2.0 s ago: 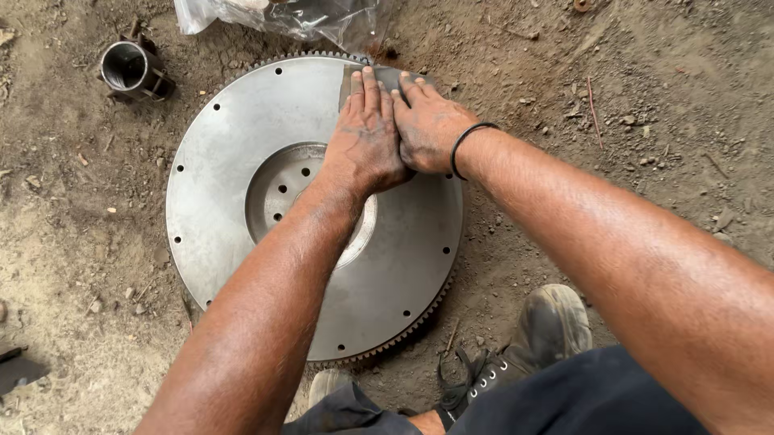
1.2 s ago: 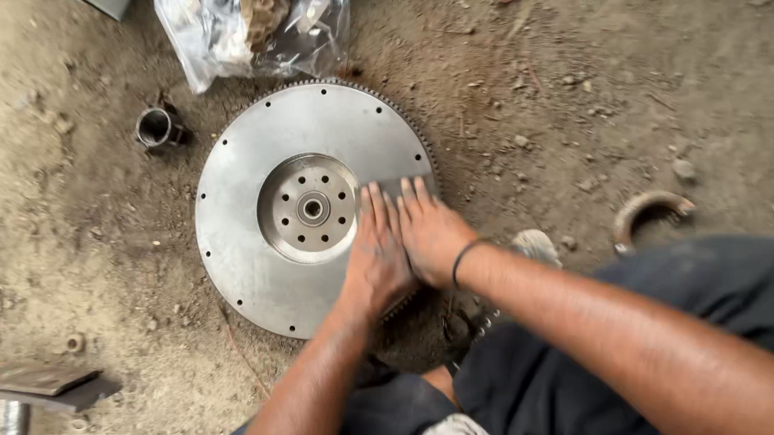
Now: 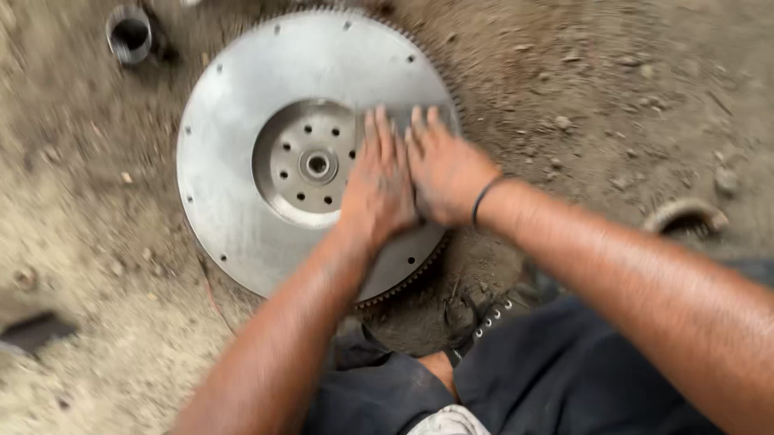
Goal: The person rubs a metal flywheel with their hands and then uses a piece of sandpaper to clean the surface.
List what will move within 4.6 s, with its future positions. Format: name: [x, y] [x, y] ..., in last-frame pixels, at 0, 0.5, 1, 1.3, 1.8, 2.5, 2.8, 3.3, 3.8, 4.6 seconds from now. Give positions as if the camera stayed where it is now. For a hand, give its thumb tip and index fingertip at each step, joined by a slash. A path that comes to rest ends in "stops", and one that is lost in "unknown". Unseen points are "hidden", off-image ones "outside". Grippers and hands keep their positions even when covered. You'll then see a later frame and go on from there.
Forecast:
dark gray sandpaper piece: [403, 130] [381, 75] [421, 199] [421, 197] [422, 193] [422, 188] [422, 197] [412, 134] [414, 180] [395, 89]
left hand: [417, 188]/[399, 127] [395, 132]/[373, 68] [440, 262]/[419, 194] unknown
right hand: [429, 193]/[416, 139] [412, 123]/[392, 67] [449, 254]/[433, 198] unknown

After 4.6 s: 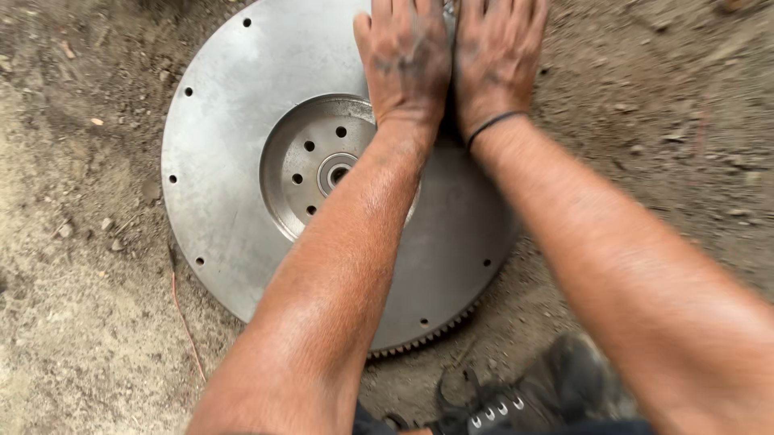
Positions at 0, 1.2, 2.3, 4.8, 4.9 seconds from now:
dark gray sandpaper piece: [451, 97] [463, 93] [469, 77] [462, 121] [462, 126]
left hand: [434, 19]/[430, 8] [452, 11]/[446, 4] unknown
right hand: [477, 24]/outside [493, 20]/outside [510, 4]/outside [483, 34]/[496, 2] [485, 86]/[490, 48]

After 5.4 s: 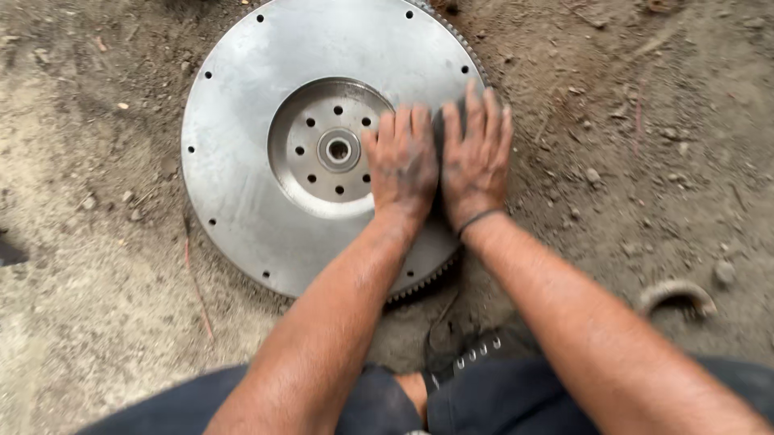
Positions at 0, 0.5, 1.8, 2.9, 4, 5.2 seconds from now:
dark gray sandpaper piece: [443, 145] [445, 72] [446, 120] [449, 108] [433, 103] [452, 78]
left hand: [425, 127]/[424, 115] [427, 20]/[429, 3] [430, 54]/[425, 29] [434, 40]/[432, 27] [414, 33]/[410, 17] outside
right hand: [458, 131]/[454, 97] [469, 19]/[473, 4] [470, 59]/[466, 21] [471, 61]/[470, 28] [456, 34]/outside [481, 8]/outside

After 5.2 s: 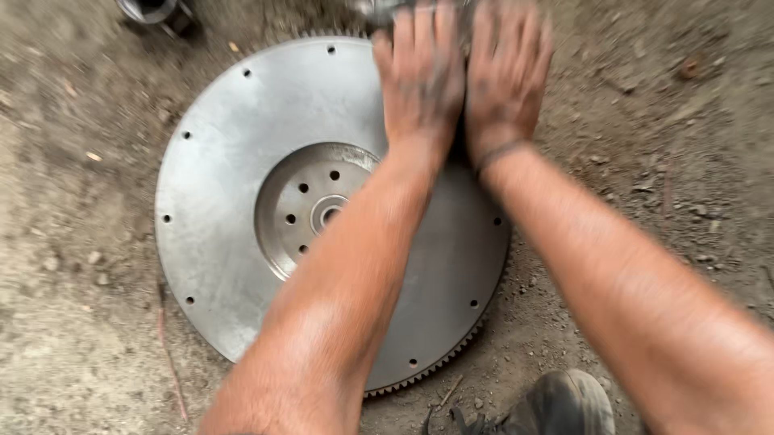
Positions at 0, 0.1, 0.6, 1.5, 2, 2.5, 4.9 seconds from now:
dark gray sandpaper piece: [462, 127] [462, 180] [452, 216] [441, 249] [444, 170] [442, 175] [447, 229]
left hand: [450, 38]/[444, 14] [449, 116]/[446, 97] [439, 195]/[439, 177] [428, 226]/[427, 207] [427, 102]/[424, 84] [427, 122]/[423, 107] [433, 197]/[433, 176]
right hand: [497, 51]/[496, 16] [485, 122]/[485, 84] [467, 196]/[465, 160] [453, 226]/[449, 195] [472, 113]/[466, 80] [464, 123]/[459, 86] [469, 187]/[466, 157]

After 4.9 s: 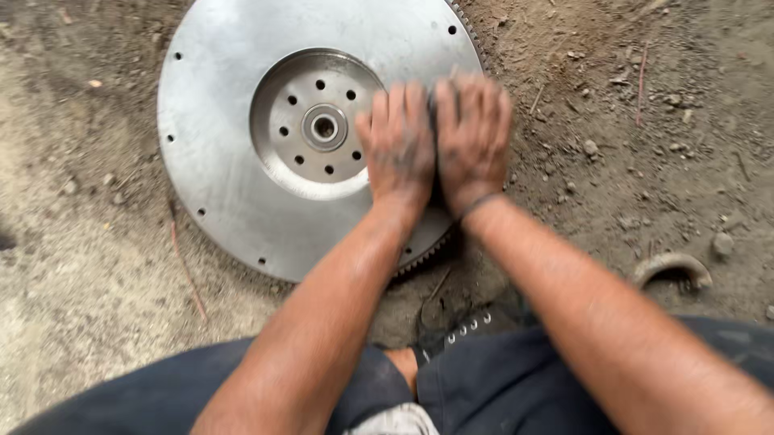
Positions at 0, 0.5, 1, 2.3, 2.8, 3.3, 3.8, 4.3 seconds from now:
dark gray sandpaper piece: [434, 145] [435, 106] [436, 99] [430, 182] [458, 76] [447, 123] [439, 103] hidden
left hand: [420, 113]/[418, 91] [418, 51]/[415, 40] [415, 39]/[408, 28] [418, 144]/[416, 130] [442, 40]/[442, 43] [433, 79]/[430, 60] [419, 61]/[416, 44] unknown
right hand: [454, 106]/[449, 74] [460, 64]/[451, 33] [454, 46]/[450, 11] [438, 147]/[433, 115] unknown

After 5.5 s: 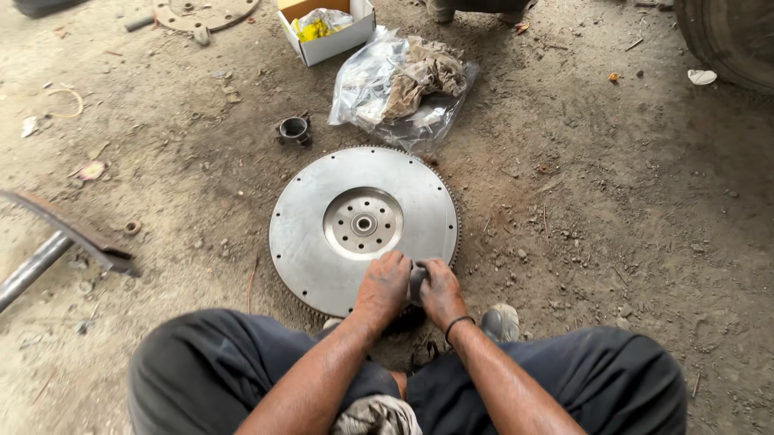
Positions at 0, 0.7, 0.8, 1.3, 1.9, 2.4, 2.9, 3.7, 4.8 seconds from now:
dark gray sandpaper piece: [417, 283] [409, 280] [411, 278] [411, 278] [421, 202] [425, 214] [429, 233] [422, 273] [418, 276]
left hand: [403, 279]/[404, 271] [407, 296]/[407, 271] [407, 294]/[408, 269] [418, 313]/[414, 271] [431, 246]/[430, 206] [432, 256]/[432, 215] [438, 278]/[435, 230] [434, 320]/[430, 266] [429, 319]/[426, 268]
right hand: [428, 279]/[419, 263] [417, 298]/[417, 274] [417, 291]/[418, 271] [402, 294]/[420, 273] [406, 215]/[432, 200] [407, 230]/[432, 207] [410, 245]/[434, 224] [403, 285]/[431, 261] [401, 288]/[428, 264]

